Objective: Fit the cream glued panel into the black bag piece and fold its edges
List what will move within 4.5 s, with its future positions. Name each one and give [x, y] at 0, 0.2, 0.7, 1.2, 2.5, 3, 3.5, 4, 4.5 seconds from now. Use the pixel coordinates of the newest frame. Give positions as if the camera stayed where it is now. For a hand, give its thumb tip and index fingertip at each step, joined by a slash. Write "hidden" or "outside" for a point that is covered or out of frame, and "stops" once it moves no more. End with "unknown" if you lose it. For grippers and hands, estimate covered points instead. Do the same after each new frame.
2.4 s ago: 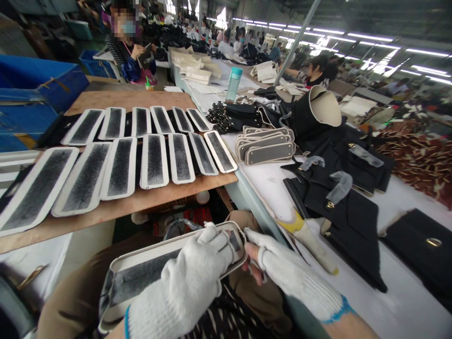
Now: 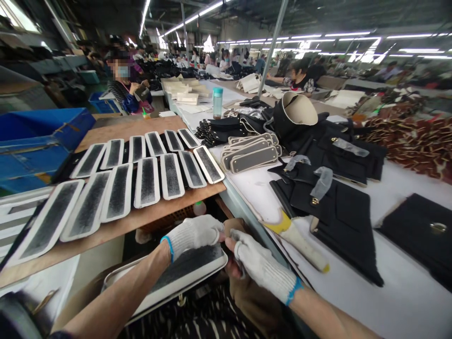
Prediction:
black bag piece with cream-edged panel: [168, 276] [169, 276] [172, 275] [170, 274] [153, 283] [155, 283] [165, 276] [172, 274] [177, 272]
left hand: [224, 239]/[220, 246] [227, 239]/[220, 246] [223, 241]/[222, 244] [175, 256]/[180, 253] [108, 286]/[122, 283] [137, 276]/[136, 270] [116, 286]/[133, 275] [134, 288]/[155, 272] [125, 285]/[160, 264]
right hand: [223, 240]/[225, 246] [221, 245]/[224, 252] [220, 248]/[226, 251] [223, 246]/[226, 242] [156, 256]/[149, 265] [140, 264]/[150, 270] [154, 265]/[154, 270] [184, 245]/[190, 251] [206, 240]/[206, 246]

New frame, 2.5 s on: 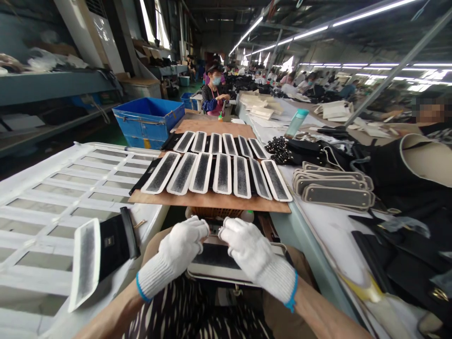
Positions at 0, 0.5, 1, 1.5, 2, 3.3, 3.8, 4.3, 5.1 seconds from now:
black bag piece with cream-edged panel: [226, 261] [224, 261] [231, 261] [235, 264] [244, 265] [240, 267] [238, 265] [239, 267] [240, 262]
left hand: [196, 241]/[204, 245] [209, 247]/[208, 241] [198, 245]/[205, 243] [204, 255]/[218, 252] [208, 248]/[227, 248] [216, 245]/[209, 247] [215, 245]/[215, 249] [219, 234]/[217, 238] [185, 289]/[204, 276]
right hand: [230, 240]/[224, 244] [217, 238]/[223, 249] [225, 246]/[223, 250] [252, 245]/[255, 253] [277, 253]/[273, 258] [234, 248]/[231, 246] [220, 247]/[220, 242] [271, 244]/[275, 246] [259, 290]/[246, 292]

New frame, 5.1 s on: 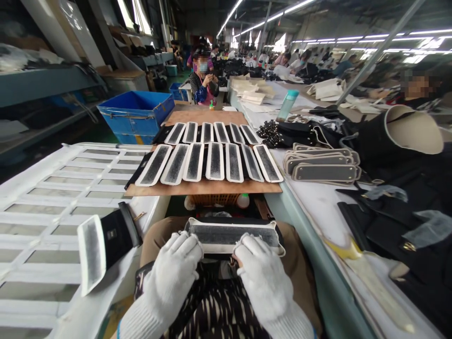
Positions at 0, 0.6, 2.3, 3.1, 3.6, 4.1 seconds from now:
left hand: [183, 265]/[201, 252] [186, 253]/[199, 248] [209, 265]/[220, 255] [218, 259]/[230, 250] [206, 265]/[222, 250] [191, 247]/[182, 226]
right hand: [250, 259]/[238, 261] [238, 250]/[234, 247] [241, 262]/[229, 251] [276, 265]/[265, 252] [272, 269]/[263, 253] [221, 258]/[213, 251]

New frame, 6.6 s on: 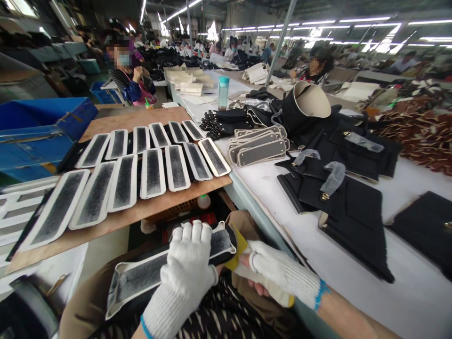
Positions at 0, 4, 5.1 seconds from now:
yellow forked hand tool: hidden [277, 261] [242, 242]
left hand: [216, 254]/[206, 231] [210, 293]/[227, 272] [207, 292]/[231, 264]

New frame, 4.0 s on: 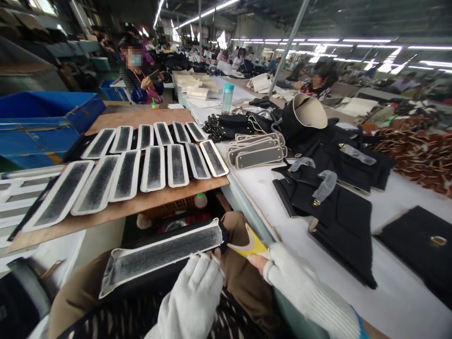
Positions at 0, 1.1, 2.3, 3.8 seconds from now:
yellow forked hand tool: [265, 257] [234, 236] [251, 221] [222, 217]
left hand: [199, 285]/[218, 267] [197, 284]/[222, 259] [200, 281]/[224, 263] [222, 264]/[205, 228]
right hand: [252, 256]/[257, 263] [238, 234]/[242, 235] [241, 225]/[252, 229] [205, 211]/[218, 210]

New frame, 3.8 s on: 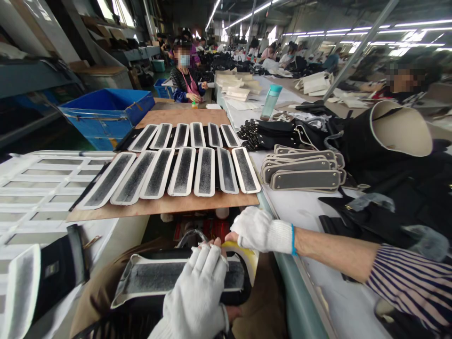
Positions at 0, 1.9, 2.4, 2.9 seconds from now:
black bag piece with cream-edged panel: [180, 279] [164, 286] [172, 287] [179, 288]
yellow forked hand tool: [246, 249] [152, 249] [152, 248] [169, 252]
left hand: [237, 312]/[224, 254] [104, 286]/[105, 294] unknown
right hand: [227, 235]/[243, 236] [115, 242]/[147, 232] [107, 248]/[144, 232] [141, 234]/[166, 232]

